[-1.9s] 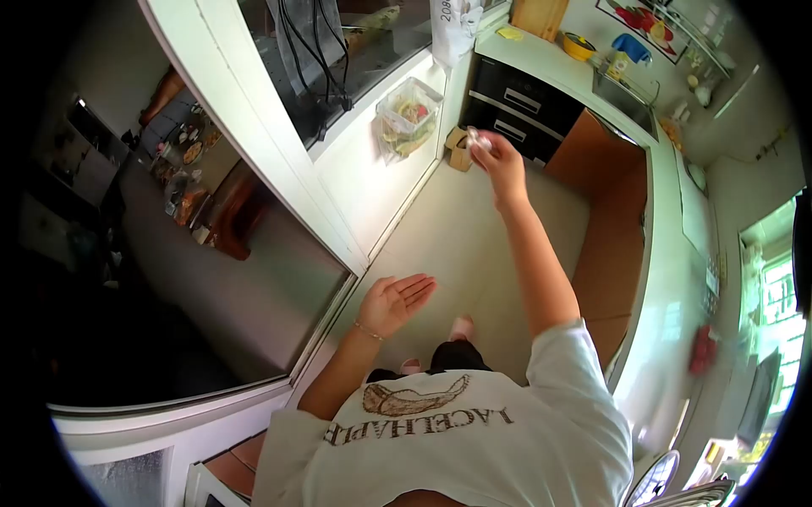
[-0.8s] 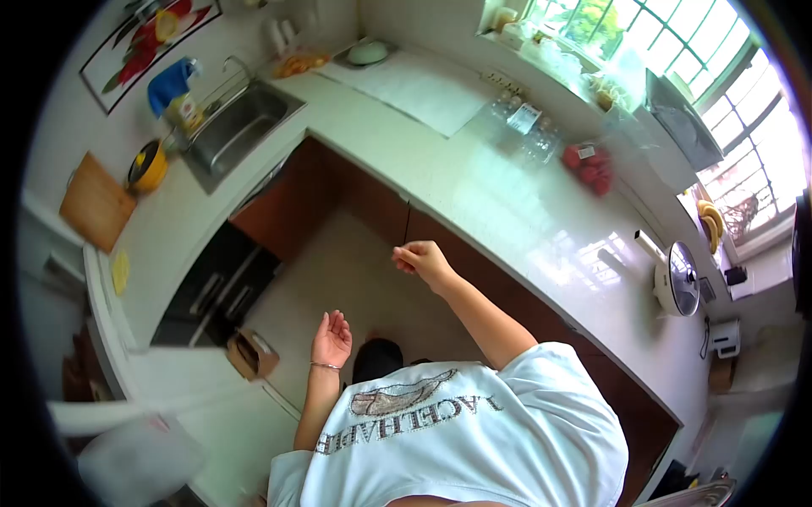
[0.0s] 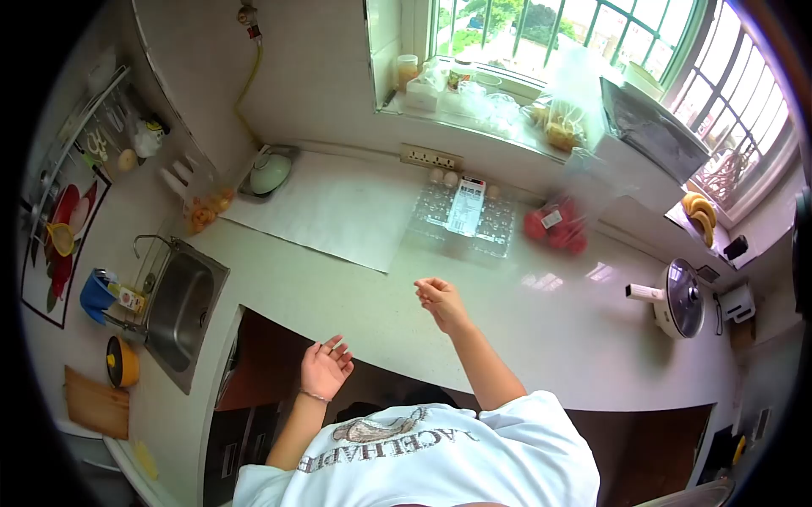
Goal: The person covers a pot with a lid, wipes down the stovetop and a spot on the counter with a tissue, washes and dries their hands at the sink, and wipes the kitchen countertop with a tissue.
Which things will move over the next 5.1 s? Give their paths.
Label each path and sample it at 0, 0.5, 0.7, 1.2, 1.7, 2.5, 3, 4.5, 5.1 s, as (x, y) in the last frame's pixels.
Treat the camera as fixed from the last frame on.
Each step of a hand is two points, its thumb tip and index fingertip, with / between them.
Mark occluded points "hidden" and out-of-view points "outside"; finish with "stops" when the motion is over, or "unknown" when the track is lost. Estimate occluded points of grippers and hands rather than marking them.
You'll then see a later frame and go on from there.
white tissue sheet: (431, 75) (431, 75) (431, 75) (431, 75) (454, 83) (301, 239) (288, 247) stops
left hand: (319, 342)/(340, 337) (322, 284)/(342, 283) (306, 285)/(324, 284) (305, 265)/(320, 264) (295, 297)/(309, 293) (269, 343)/(284, 334) (143, 340)/(137, 338) (147, 295)/(152, 289) (146, 289)/(150, 287)
right hand: (421, 281)/(418, 286) (445, 96)/(441, 103) (422, 66)/(426, 68) (423, 29)/(419, 28) (459, 70)/(459, 67) (303, 271)/(299, 262) (181, 288)/(186, 291) (149, 294)/(152, 300) (151, 291)/(162, 298)

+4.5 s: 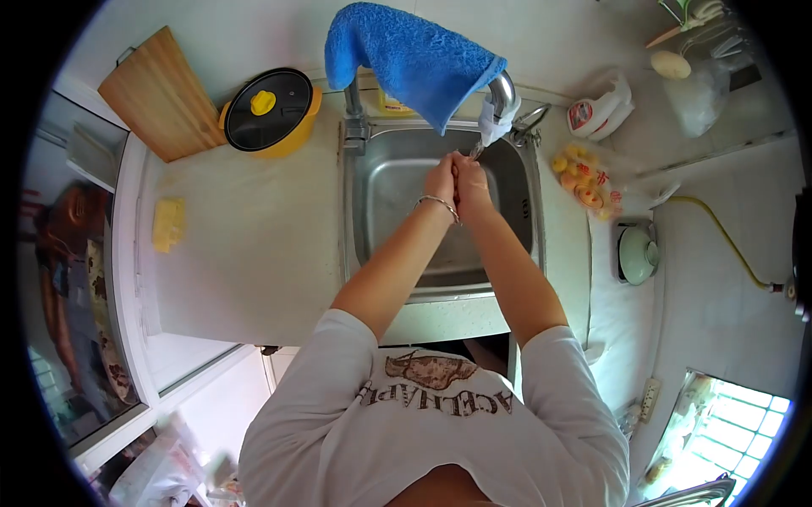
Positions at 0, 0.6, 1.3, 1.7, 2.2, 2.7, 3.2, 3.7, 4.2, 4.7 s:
left hand: (453, 155)/(467, 159) (468, 157)/(478, 169) (463, 153)/(471, 161) (457, 152)/(467, 158) (444, 137)/(458, 145) (443, 158)/(462, 160) (461, 161)/(471, 162) (448, 147)/(459, 147) (462, 156)/(474, 159) (457, 148)/(477, 151)
right hand: (454, 155)/(445, 162) (461, 155)/(449, 164) (458, 157)/(439, 161) (453, 152)/(445, 161) (451, 173)/(447, 168) (445, 148)/(450, 145) (443, 162)/(431, 163) (439, 158)/(441, 153) (447, 150)/(448, 148) (474, 153)/(468, 151)

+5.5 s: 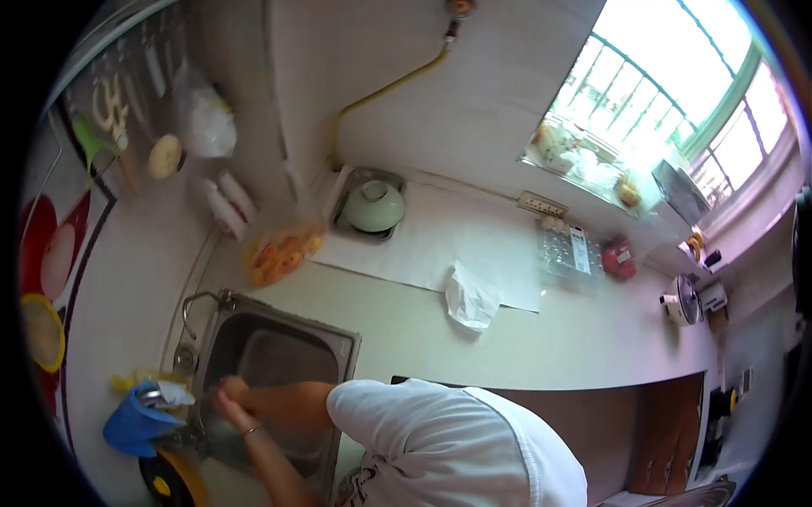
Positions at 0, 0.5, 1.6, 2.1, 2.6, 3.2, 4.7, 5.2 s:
left hand: (215, 385)/(223, 375) (212, 390)/(220, 381) (217, 377)/(225, 385) (219, 383)/(227, 377) (244, 383)/(251, 382) (230, 376)/(229, 378) (240, 392)/(244, 397) (209, 394)/(214, 376)
right hand: (220, 387)/(217, 374) (218, 402)/(233, 409) (236, 381)/(235, 384) (233, 417)/(236, 407) (212, 380)/(225, 390) (234, 389)/(239, 406) (218, 376)/(230, 385) (227, 394)/(221, 411)

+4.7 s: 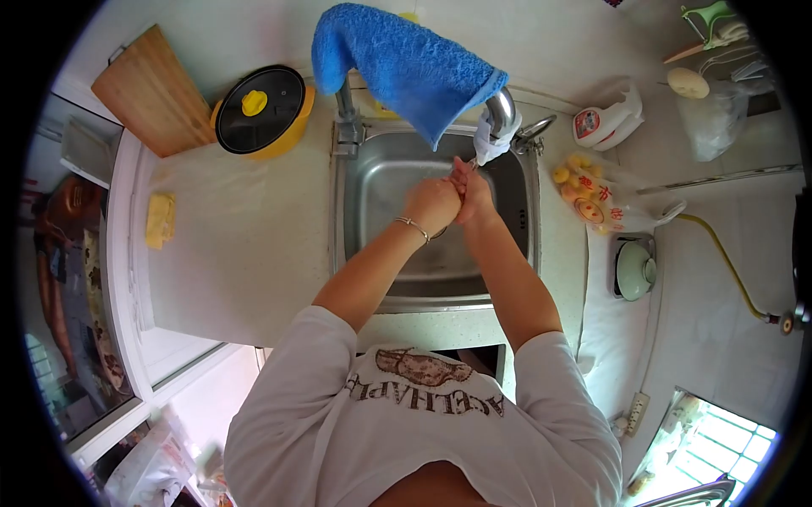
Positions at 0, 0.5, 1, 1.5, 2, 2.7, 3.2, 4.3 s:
left hand: (460, 193)/(452, 197) (436, 150)/(462, 153) (467, 178)/(460, 175) (444, 176)/(468, 179) (490, 206)/(493, 205) (454, 154)/(475, 164) (458, 171)/(460, 178) (365, 147)/(354, 154)
right hand: (463, 158)/(461, 177) (471, 187)/(435, 177) (442, 186)/(434, 188) (451, 144)/(452, 160) (427, 153)/(433, 163) (448, 156)/(450, 164) (448, 162)/(451, 178) (471, 176)/(467, 187)

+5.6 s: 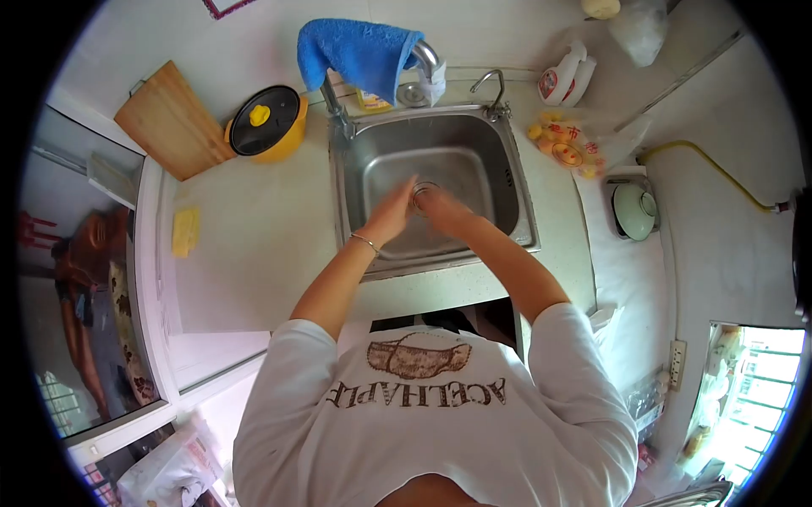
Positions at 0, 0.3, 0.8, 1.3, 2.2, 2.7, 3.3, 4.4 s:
white tissue sheet: (605, 322) (605, 322) (605, 322) (605, 322) (566, 353) (539, 489) outside outside
left hand: (416, 206)/(416, 190) (411, 127)/(412, 122) (429, 152)/(447, 135) (411, 216)/(421, 195) (558, 307)/(563, 319) (565, 487)/(569, 488) outside outside
right hand: (423, 220)/(411, 198) (407, 143)/(404, 129) (416, 170)/(418, 161) (459, 219)/(453, 200) (538, 375)/(541, 364) (616, 479)/(628, 472) outside outside

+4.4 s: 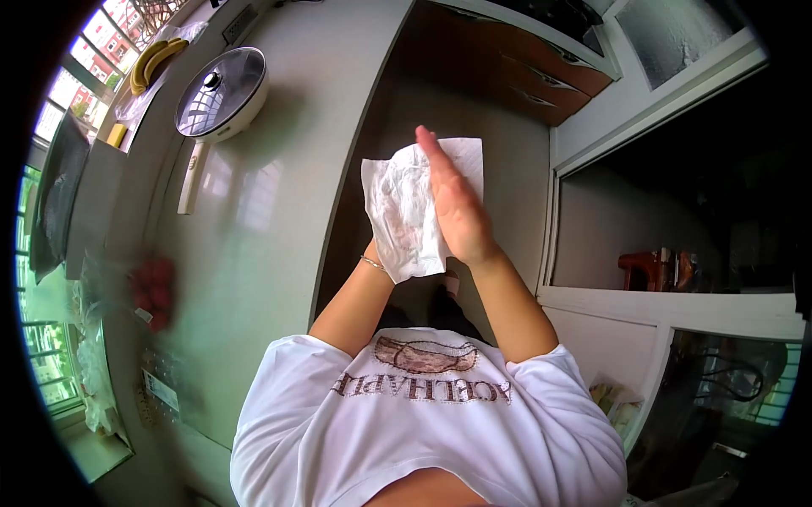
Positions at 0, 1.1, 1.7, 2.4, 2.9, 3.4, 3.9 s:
white tissue sheet: (416, 207) (536, 137) (506, 111) (440, 203) (460, 152) (500, 85) (494, 108)
left hand: (397, 171)/(431, 148) (525, 103)/(547, 117) (474, 80)/(513, 67) (542, 99)/(530, 87) (498, 147)/(496, 139) (528, 119)/(530, 99) (513, 102)/(530, 92)
right hand: (457, 178)/(422, 143) (555, 131)/(527, 112) (519, 127)/(518, 89) (466, 195)/(450, 167) (447, 193)/(434, 161) (484, 117)/(477, 84) (480, 122)/(470, 108)

